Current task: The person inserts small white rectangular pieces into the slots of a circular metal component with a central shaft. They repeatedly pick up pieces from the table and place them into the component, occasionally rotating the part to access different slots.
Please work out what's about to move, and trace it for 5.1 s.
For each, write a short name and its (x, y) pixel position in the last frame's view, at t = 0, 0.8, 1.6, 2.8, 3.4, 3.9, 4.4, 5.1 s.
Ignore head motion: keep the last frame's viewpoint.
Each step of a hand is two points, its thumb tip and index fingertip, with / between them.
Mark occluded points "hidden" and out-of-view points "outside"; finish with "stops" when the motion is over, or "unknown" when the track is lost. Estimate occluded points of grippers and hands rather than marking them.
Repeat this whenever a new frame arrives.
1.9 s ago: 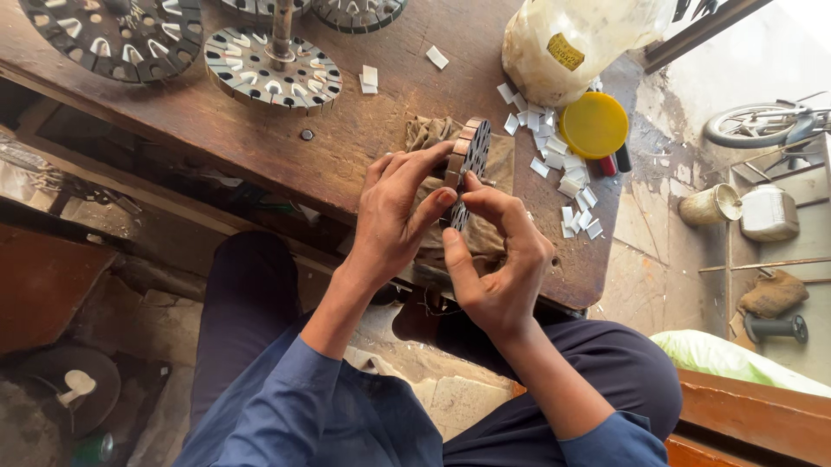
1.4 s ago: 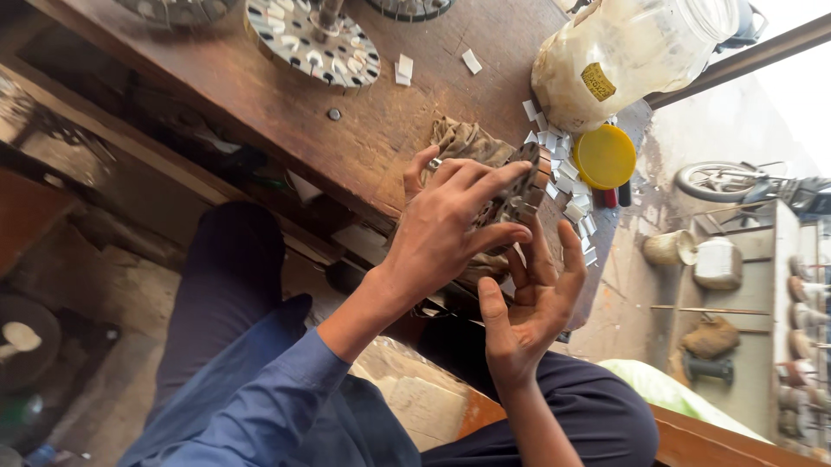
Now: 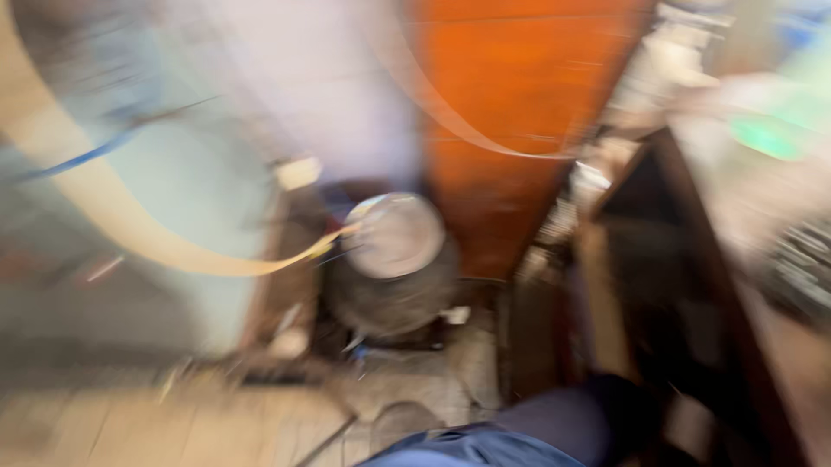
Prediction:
left hand: outside (616, 457)/(623, 353) (595, 428)/(600, 345) outside outside outside outside outside

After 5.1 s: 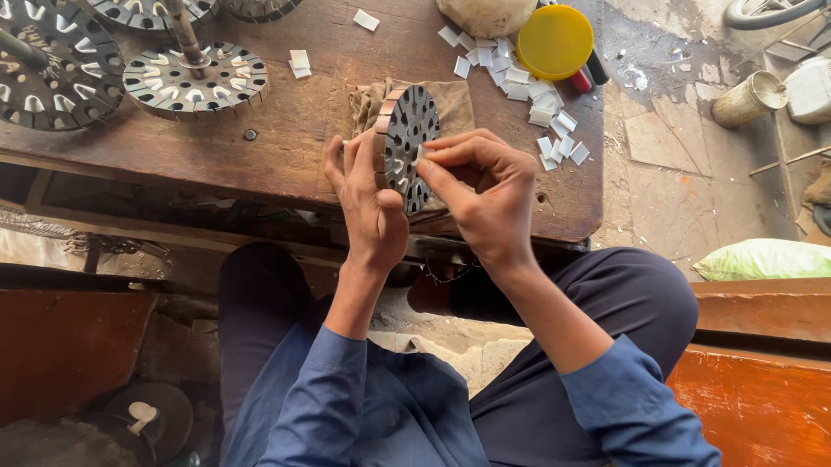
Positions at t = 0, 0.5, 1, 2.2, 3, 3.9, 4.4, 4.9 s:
slotted metal stator disc with shaft: (408, 149) (416, 152) (413, 153) (427, 159) (422, 161) (398, 160) (404, 125) (367, 113)
left hand: (396, 198)/(390, 122) (448, 226)/(397, 133) (449, 233)/(399, 134) (478, 218)/(415, 122) (453, 203)/(419, 126) (444, 200)/(400, 121) (434, 180)/(388, 88) (368, 126)/(379, 118)
right hand: (427, 163)/(429, 158) (422, 152)/(422, 141) (413, 168)/(411, 159) (458, 196)/(501, 132) (429, 206)/(475, 163) (398, 205)/(485, 125) (389, 195)/(461, 110) (382, 187)/(401, 111)

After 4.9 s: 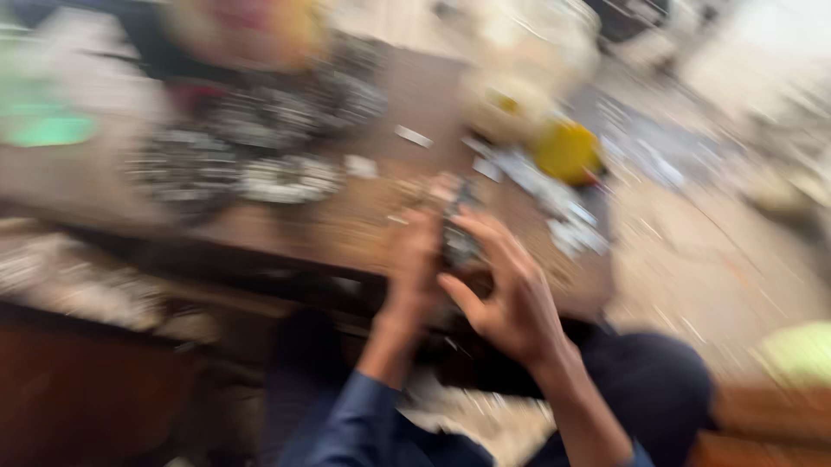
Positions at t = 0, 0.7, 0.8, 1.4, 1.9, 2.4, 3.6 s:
slotted metal stator disc with shaft: (457, 223) (504, 214) stops
small white rectangular piece: hidden (587, 224) (588, 223) (516, 234) (514, 237) (489, 253) (500, 274)
left hand: (453, 229)/(461, 223) (329, 379)/(273, 345) (339, 379)/(287, 341) (498, 257)/(498, 231) (457, 257)/(459, 235) (476, 249)/(488, 242) (484, 277)/(487, 274)
right hand: (463, 278)/(482, 222) (596, 229)/(594, 217) (589, 227)/(593, 214) (531, 245)/(534, 223) (512, 248)/(516, 237) (501, 259)/(501, 245) (521, 291)/(512, 282)

